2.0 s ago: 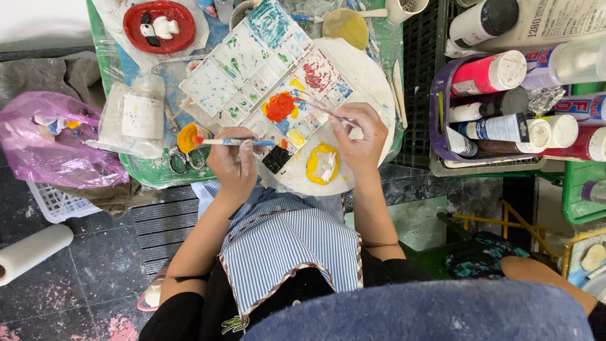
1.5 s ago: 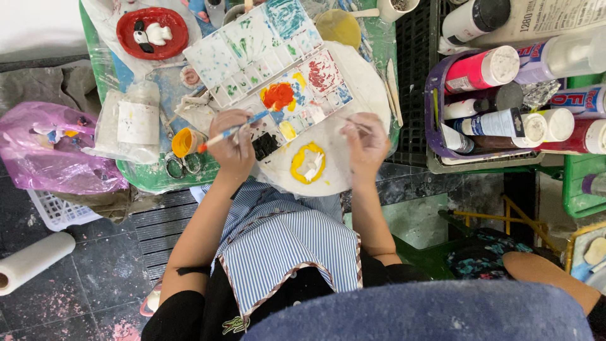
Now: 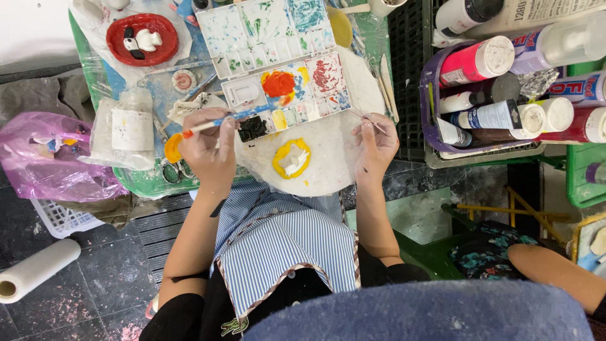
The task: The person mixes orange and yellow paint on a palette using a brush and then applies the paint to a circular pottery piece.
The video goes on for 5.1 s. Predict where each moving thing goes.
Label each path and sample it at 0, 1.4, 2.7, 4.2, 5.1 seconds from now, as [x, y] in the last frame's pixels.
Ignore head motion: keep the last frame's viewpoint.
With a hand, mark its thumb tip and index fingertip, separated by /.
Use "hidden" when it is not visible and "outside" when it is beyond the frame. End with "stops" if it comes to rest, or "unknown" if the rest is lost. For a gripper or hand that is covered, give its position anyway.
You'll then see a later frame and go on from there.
blue-handled paintbrush: [232, 117] [297, 41] [295, 41] [317, 37] [337, 105]
thin pink paint tool: [369, 121] [372, 118] [260, 111] [245, 116] [269, 120]
left hand: [229, 121]/[219, 116] [295, 24]/[281, 14] [259, 123]/[261, 117] [246, 118]/[251, 114] [261, 116]/[282, 125]
right hand: [366, 122]/[368, 118] [364, 118]/[367, 113] [335, 101]/[339, 96] [323, 27]/[321, 26] [334, 111]/[337, 104]

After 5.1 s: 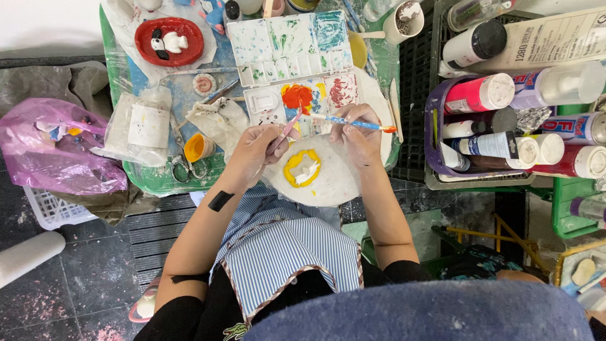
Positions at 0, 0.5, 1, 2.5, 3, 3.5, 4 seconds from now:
blue-handled paintbrush: [350, 122] [351, 122] [353, 122] [346, 133] [348, 129] [345, 128] [339, 132]
thin pink paint tool: [285, 132] [284, 133] [269, 126] [265, 111] [279, 124] [267, 115] [271, 119]
left hand: [278, 127]/[297, 137] [277, 132]/[292, 142] [272, 131]/[277, 127] [263, 119]/[259, 114] [278, 129]/[273, 121] [266, 122]/[262, 114] [272, 122]/[270, 118]
right hand: [347, 127]/[350, 121] [343, 127]/[348, 122] [343, 121]/[344, 122] [344, 132]/[334, 130] [352, 125]/[337, 126] [351, 127]/[337, 127] [338, 134]/[328, 132]

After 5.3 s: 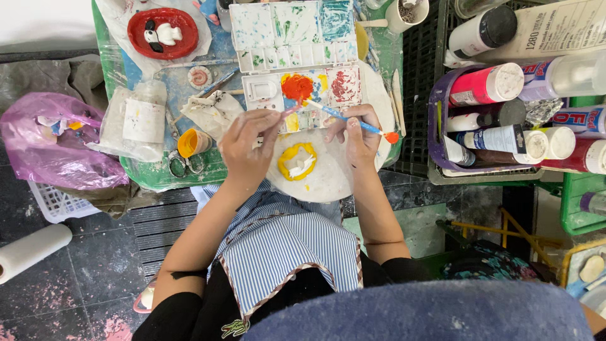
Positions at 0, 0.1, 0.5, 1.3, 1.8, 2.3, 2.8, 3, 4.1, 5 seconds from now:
thin pink paint tool: [283, 115] [287, 116] [275, 107] [279, 109] [288, 114] [292, 120] [287, 114] [271, 108] [283, 116] [290, 124]
left hand: [280, 120]/[276, 116] [283, 122]/[280, 117] [274, 114]/[270, 110] [274, 117]/[273, 115] [281, 125]/[282, 118] [287, 129]/[287, 126] [276, 124]/[280, 118] [268, 119]/[270, 115] [278, 123]/[273, 120] [287, 129]/[285, 127]
right hand: [352, 120]/[347, 115] [353, 120]/[348, 116] [360, 120]/[353, 117] [361, 119]/[356, 118] [357, 119]/[351, 120] [361, 118]/[354, 118] [363, 114]/[354, 118] [364, 113]/[356, 116] [360, 124]/[350, 118] [359, 124]/[349, 119]

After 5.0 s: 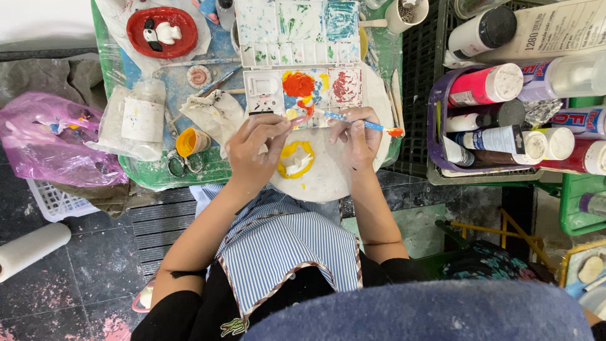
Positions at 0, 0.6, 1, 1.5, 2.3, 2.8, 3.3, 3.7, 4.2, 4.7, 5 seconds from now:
blue-handled paintbrush: [356, 121] [357, 118] [348, 127] [352, 118] [342, 124] [327, 122] [340, 124] [346, 123] [345, 125] [345, 116] [349, 111]
thin pink paint tool: [291, 123] [275, 114] [280, 114] [281, 117] [269, 111] [272, 104] [284, 105] [280, 101] [279, 103] [269, 104] [266, 112]
left hand: [288, 128]/[285, 126] [275, 121]/[268, 114] [278, 120]/[273, 115] [277, 126]/[273, 120] [267, 119]/[266, 108] [270, 114]/[270, 102] [284, 114]/[284, 99] [278, 109]/[279, 97] [276, 110]/[276, 99] [268, 114]/[266, 103] [263, 122]/[260, 112]
right hand: [359, 124]/[349, 119] [364, 120]/[359, 114] [351, 127]/[349, 122] [352, 119]/[350, 114] [336, 120]/[330, 115] [331, 131]/[318, 116] [332, 122]/[327, 112] [335, 119]/[333, 113] [334, 123]/[331, 116] [337, 117]/[339, 109] [337, 111]/[341, 102]

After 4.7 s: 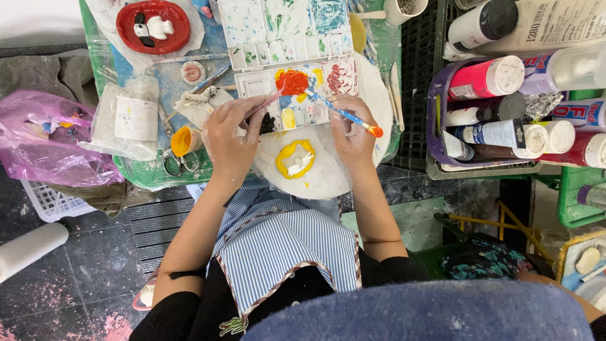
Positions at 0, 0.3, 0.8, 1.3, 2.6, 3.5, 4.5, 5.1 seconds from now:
blue-handled paintbrush: [343, 113] [348, 107] [340, 103] [342, 106] [337, 106] [339, 132] [394, 153] [404, 159]
thin pink paint tool: [264, 102] [261, 110] [262, 112] [263, 110] [260, 107] [258, 126] [302, 171] [346, 140]
left hand: [264, 112]/[261, 101] [259, 120]/[255, 111] [261, 122]/[256, 113] [261, 121]/[257, 112] [257, 118]/[254, 110] [258, 137]/[254, 128] [299, 181]/[299, 166] [335, 154]/[342, 137]
right hand: [335, 114]/[337, 106] [335, 107]/[338, 98] [331, 105]/[332, 96] [331, 104]/[332, 93] [331, 108]/[326, 98] [329, 130]/[327, 120] [400, 157]/[395, 149] [409, 164]/[404, 154]

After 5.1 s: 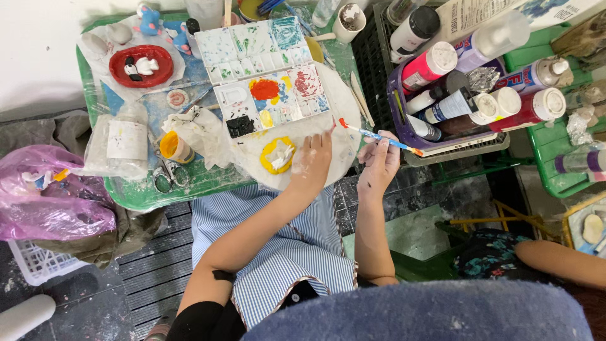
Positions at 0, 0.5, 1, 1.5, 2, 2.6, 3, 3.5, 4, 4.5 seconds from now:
blue-handled paintbrush: [381, 138] [380, 127] [382, 124] [380, 127] [332, 161] [257, 155] [258, 154] [255, 144] [264, 145] [261, 147]
thin pink paint tool: [327, 134] [321, 118] [316, 117] [318, 116] [319, 129] [319, 113] [320, 110] [298, 112] [280, 121] [282, 118]
left hand: [321, 150]/[323, 133] [312, 139]/[313, 117] [317, 137]/[316, 121] [330, 138]/[318, 127] [310, 153]/[317, 147] [257, 153]/[256, 155] [256, 149]/[258, 153] [253, 138]/[256, 145] [265, 143]/[261, 146] [265, 147]/[258, 150]
right hand: [386, 141]/[380, 134] [391, 130]/[381, 123] [394, 128]/[383, 122] [391, 129]/[381, 124] [318, 156]/[327, 151] [318, 126]/[330, 123] [323, 120]/[328, 113] [305, 118]/[311, 111] [287, 128]/[293, 126] [289, 126]/[296, 124]

